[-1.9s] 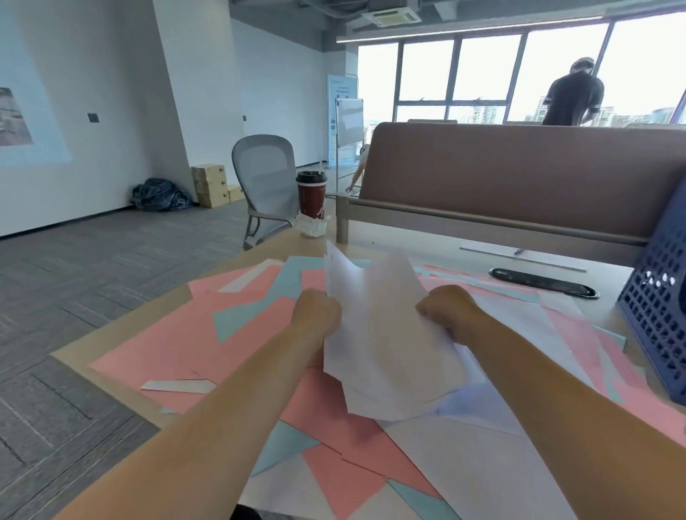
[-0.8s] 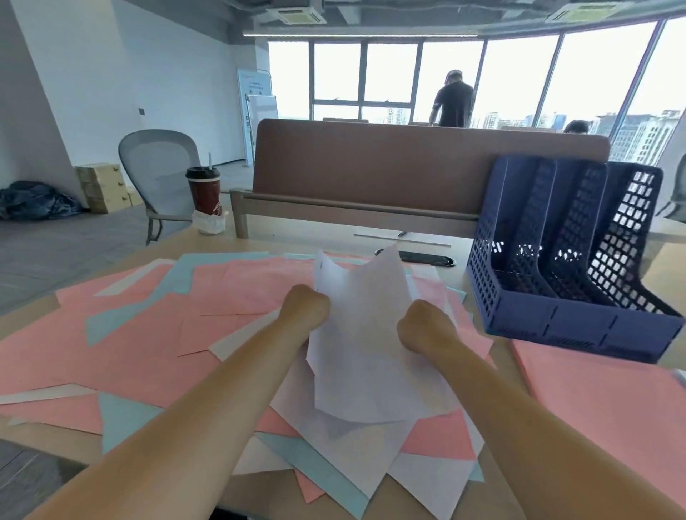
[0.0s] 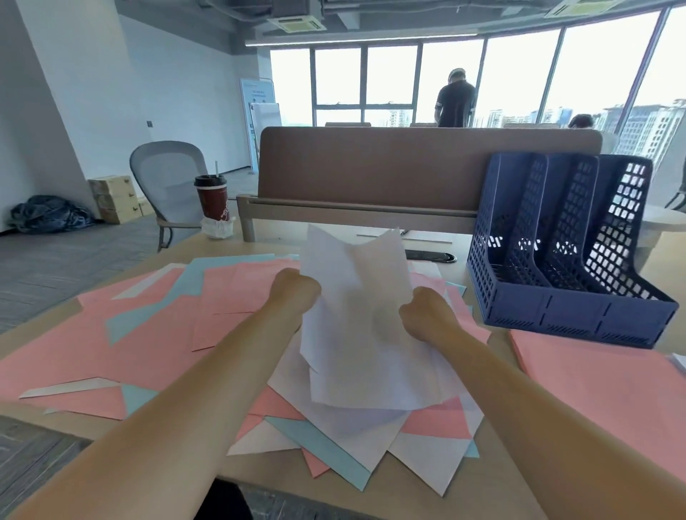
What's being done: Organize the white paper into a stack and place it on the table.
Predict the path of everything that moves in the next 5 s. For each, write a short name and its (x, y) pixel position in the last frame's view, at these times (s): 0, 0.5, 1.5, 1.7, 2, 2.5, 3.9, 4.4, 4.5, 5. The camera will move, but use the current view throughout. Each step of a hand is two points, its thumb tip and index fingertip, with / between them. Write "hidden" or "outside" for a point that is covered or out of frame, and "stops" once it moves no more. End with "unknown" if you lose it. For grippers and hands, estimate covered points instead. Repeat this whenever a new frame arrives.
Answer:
stack of white paper: (362, 325) (320, 377) (333, 375) (324, 372) (313, 317) (306, 267) (309, 259) (426, 249) (498, 259) outside
left hand: (313, 293)/(312, 291) (251, 344)/(247, 350) (249, 356)/(226, 342) (251, 364)/(252, 359) (240, 309)/(249, 283) (253, 238)/(241, 217) (282, 301)/(281, 294) (404, 288)/(402, 284) (474, 293)/(471, 298) outside
right hand: (411, 313)/(408, 311) (361, 349)/(362, 340) (374, 343)/(381, 345) (371, 337)/(378, 336) (366, 309)/(359, 299) (347, 255)/(352, 243) (333, 306)/(343, 307) (491, 270)/(484, 268) (575, 286)/(567, 287) outside

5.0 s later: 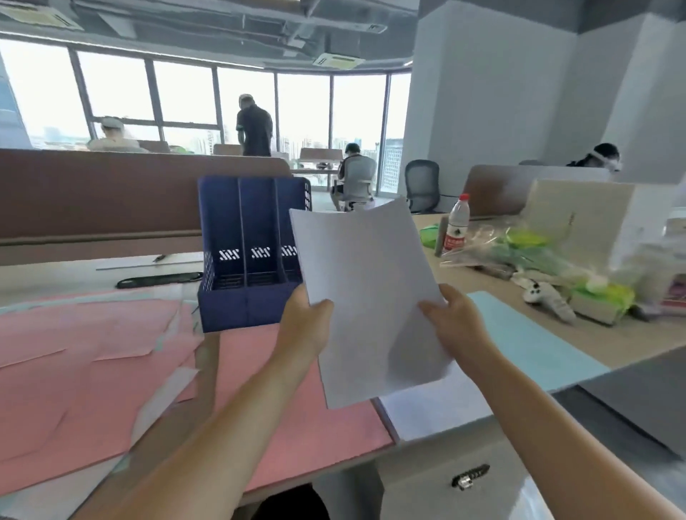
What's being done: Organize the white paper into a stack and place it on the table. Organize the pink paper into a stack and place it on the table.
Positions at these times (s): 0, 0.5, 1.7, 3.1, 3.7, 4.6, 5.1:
stack of white paper: (372, 302) (433, 352) (421, 368) hidden hidden hidden hidden
stack of pink paper: (27, 332) (27, 332) (27, 332) (27, 332) outside outside outside
left hand: (328, 307)/(340, 291) (377, 344)/(372, 330) (383, 342)/(375, 332) outside outside outside outside
right hand: (424, 305)/(420, 292) (475, 346)/(467, 339) (453, 341)/(462, 332) outside outside outside outside

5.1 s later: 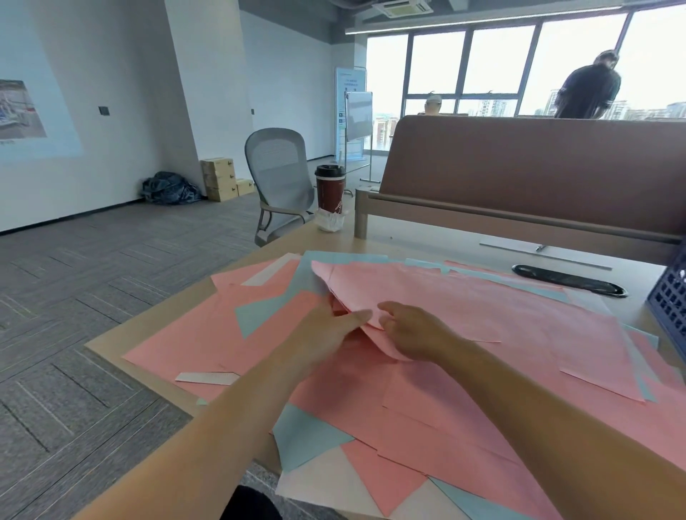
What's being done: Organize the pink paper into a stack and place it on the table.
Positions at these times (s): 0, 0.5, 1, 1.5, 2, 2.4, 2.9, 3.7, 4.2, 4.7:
stack of pink paper: (397, 302) (395, 302) (370, 303) (384, 322) (381, 326) (394, 326) (395, 322) (441, 333) (437, 325) (434, 314)
left hand: (374, 312)/(362, 303) (349, 321)/(361, 308) (356, 313)/(361, 305) (353, 309)/(338, 296) (312, 301)/(312, 289) (311, 309)/(313, 308) (345, 318)/(339, 322) (406, 351)/(403, 344) (403, 336)/(408, 327) (409, 331)/(401, 319)
right hand: (384, 314)/(379, 304) (392, 303)/(406, 303) (389, 306)/(389, 309) (403, 327)/(424, 313) (405, 313)/(442, 303) (458, 304)/(459, 308) (473, 325)/(477, 312) (522, 365)/(535, 353) (526, 343)/(539, 334) (535, 325)/(556, 335)

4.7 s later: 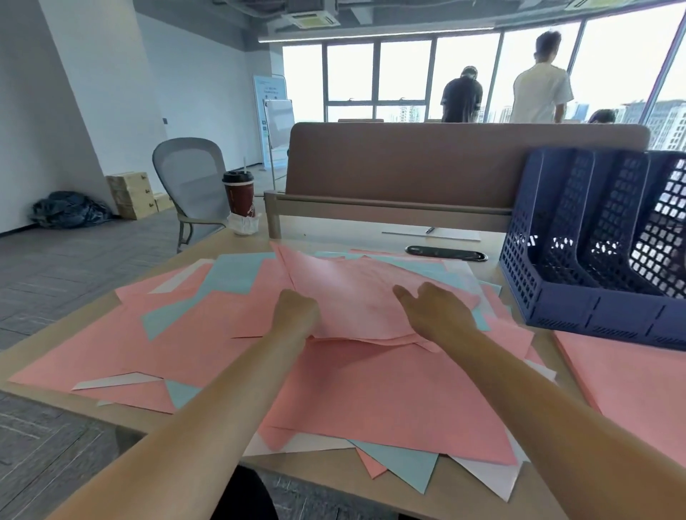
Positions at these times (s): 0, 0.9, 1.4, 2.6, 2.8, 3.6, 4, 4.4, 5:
stack of pink paper: (354, 300) (363, 308) (362, 306) (289, 291) (295, 288) (303, 280) (288, 285) (280, 294) (293, 322)
left hand: (305, 308)/(301, 300) (314, 316)/(315, 309) (315, 307)/(316, 303) (243, 298)/(247, 289) (245, 299)/(248, 285) (252, 297)/(255, 274) (228, 303)/(235, 279) (210, 297)/(223, 276) (233, 324)/(226, 317)
right hand: (399, 286)/(421, 293) (408, 300)/(425, 308) (402, 301)/(410, 310) (337, 304)/(342, 294) (382, 313)/(379, 312) (388, 341)/(396, 330) (374, 328)/(386, 334) (386, 300)/(380, 296) (367, 301)/(362, 286)

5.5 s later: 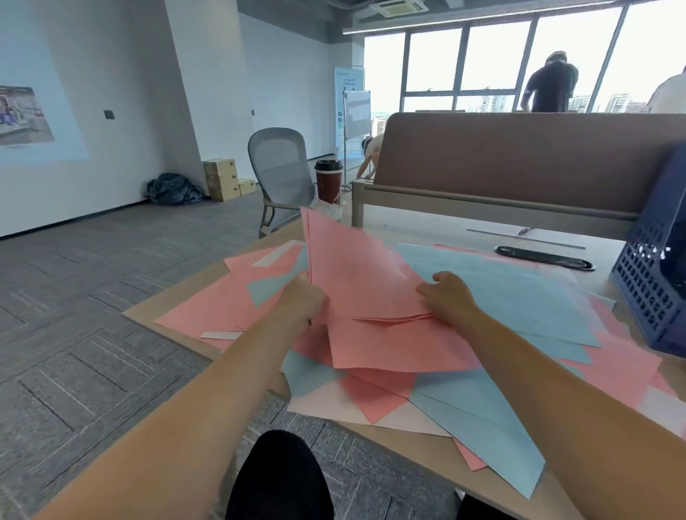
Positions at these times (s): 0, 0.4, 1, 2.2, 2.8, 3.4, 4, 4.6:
stack of pink paper: (373, 298) (364, 309) (343, 332) (364, 327) (364, 280) (402, 177) (394, 195) (392, 222)
left hand: (321, 300)/(325, 282) (311, 301)/(310, 295) (276, 298)/(273, 296) (301, 300)/(296, 290) (311, 271)/(309, 262) (348, 168)/(349, 158) (356, 175)/(345, 168) (357, 193)/(349, 188)
right hand: (421, 286)/(435, 277) (411, 293)/(413, 292) (375, 304)/(385, 304) (394, 303)/(402, 305) (410, 283)/(406, 270) (454, 223)/(437, 203) (428, 206)/(436, 193) (422, 206)/(421, 208)

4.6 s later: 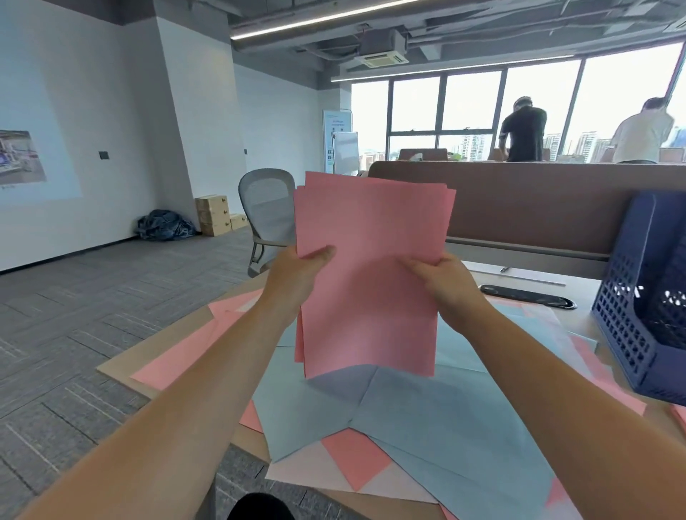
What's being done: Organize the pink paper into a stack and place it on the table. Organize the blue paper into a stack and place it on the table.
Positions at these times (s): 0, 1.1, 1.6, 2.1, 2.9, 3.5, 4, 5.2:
stack of pink paper: (371, 274) (373, 271) (484, 260) outside outside outside stops
blue paper sheet: (514, 327) (514, 327) (514, 327) (514, 327) (514, 327) (514, 327) (514, 327) (453, 332)
left hand: (337, 245)/(330, 239) (342, 306)/(339, 298) (480, 310)/(474, 306) outside outside outside (453, 362)/(456, 361) (411, 341)/(415, 325)
right hand: (401, 256)/(400, 257) (396, 308)/(395, 306) (576, 301)/(574, 294) outside outside outside (485, 370)/(493, 355) (466, 336)/(469, 334)

